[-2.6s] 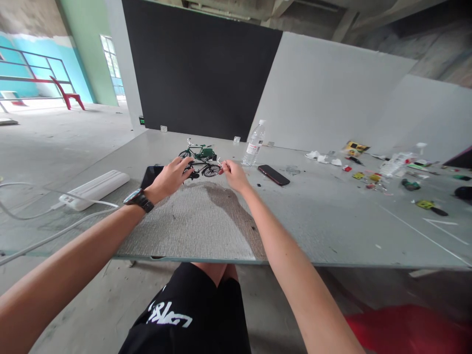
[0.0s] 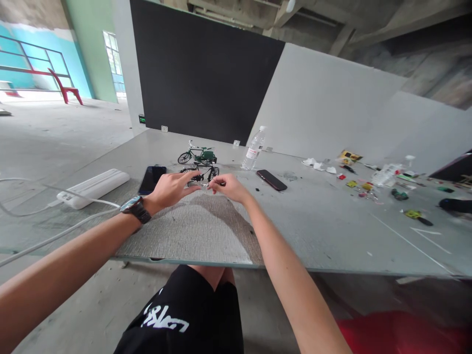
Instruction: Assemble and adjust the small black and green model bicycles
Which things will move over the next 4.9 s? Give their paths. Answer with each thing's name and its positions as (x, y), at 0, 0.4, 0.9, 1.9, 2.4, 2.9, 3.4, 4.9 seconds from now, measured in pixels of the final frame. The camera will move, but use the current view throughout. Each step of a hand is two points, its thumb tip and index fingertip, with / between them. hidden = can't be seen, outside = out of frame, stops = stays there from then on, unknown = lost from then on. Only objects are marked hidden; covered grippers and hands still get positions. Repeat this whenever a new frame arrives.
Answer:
small silver model handlebar: (206, 185) (207, 188) (208, 206) (208, 205) (208, 205) stops
left hand: (200, 187)/(200, 174) (199, 188)/(200, 183) (203, 206)/(202, 204) stops
right hand: (208, 183)/(209, 190) (210, 180)/(207, 187) (221, 194)/(224, 192) (229, 190)/(235, 191) (227, 190)/(233, 190) (225, 189)/(230, 189) (225, 189)/(228, 189) (240, 175)/(240, 177)

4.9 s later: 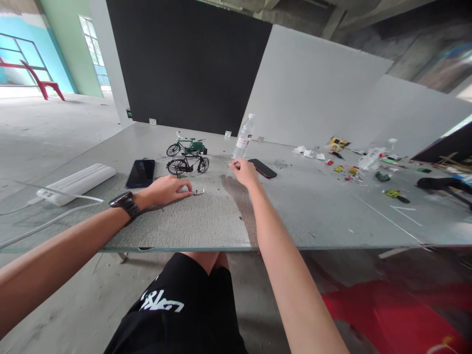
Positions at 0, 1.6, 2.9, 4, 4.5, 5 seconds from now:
small silver model handlebar: (198, 192) (197, 191) (198, 191) hidden (197, 192) (195, 179)
right hand: (231, 165)/(231, 167) (238, 166)/(233, 169) (231, 173)/(232, 176) (231, 163)/(228, 165) (227, 161)/(226, 165) (227, 160)/(224, 157)

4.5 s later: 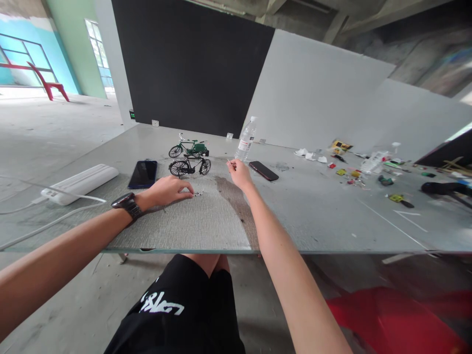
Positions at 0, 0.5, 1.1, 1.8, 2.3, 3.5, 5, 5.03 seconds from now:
small silver model handlebar: (198, 194) (197, 181) (197, 176) (198, 175) (197, 176) (194, 177) stops
left hand: (193, 194)/(192, 195) (192, 184)/(191, 186) (192, 181)/(198, 174) (192, 181)/(198, 174) (192, 182)/(199, 175) (192, 182)/(197, 176) (191, 183)/(193, 179) (191, 183)/(193, 179)
right hand: (229, 163)/(227, 167) (229, 161)/(225, 159) (216, 156)/(217, 159) (204, 167)/(205, 170) (200, 173)/(202, 176) (196, 176)/(201, 178) (195, 179)/(197, 178) (195, 179)/(197, 178)

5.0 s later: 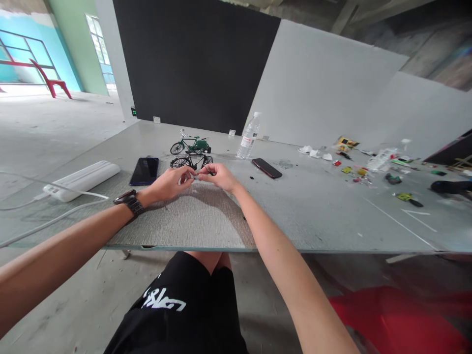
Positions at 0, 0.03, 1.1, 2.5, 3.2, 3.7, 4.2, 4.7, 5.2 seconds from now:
right hand: (197, 176)/(199, 175) (197, 176)/(199, 176) (196, 183)/(196, 176) (197, 178)/(195, 173) (196, 177)/(194, 171) (196, 177)/(195, 173) (214, 163)/(213, 171) (220, 168)/(217, 170) (202, 180)/(200, 179)

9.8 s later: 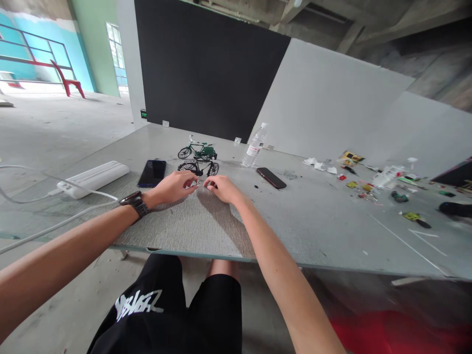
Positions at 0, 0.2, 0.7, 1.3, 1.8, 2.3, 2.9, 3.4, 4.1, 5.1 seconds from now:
small silver model handlebar: (198, 183) (199, 183) (197, 183) (196, 183) (196, 183) (196, 184) (196, 184) (196, 183) (196, 173) (198, 177)
left hand: (198, 186)/(197, 184) (197, 186)/(197, 185) (198, 186)/(197, 185) (197, 186)/(196, 185) (197, 187)/(197, 185) (197, 187)/(197, 185) (197, 187)/(197, 185) (197, 188)/(197, 186) (197, 176)/(196, 175) (197, 179)/(193, 179)
right hand: (211, 186)/(203, 188) (212, 185)/(205, 187) (221, 181)/(214, 182) (236, 186)/(230, 187) (237, 186)/(232, 187) (237, 186)/(232, 187) (238, 186)/(232, 187) (236, 186)/(232, 187) (208, 175)/(201, 176) (205, 176)/(200, 175)

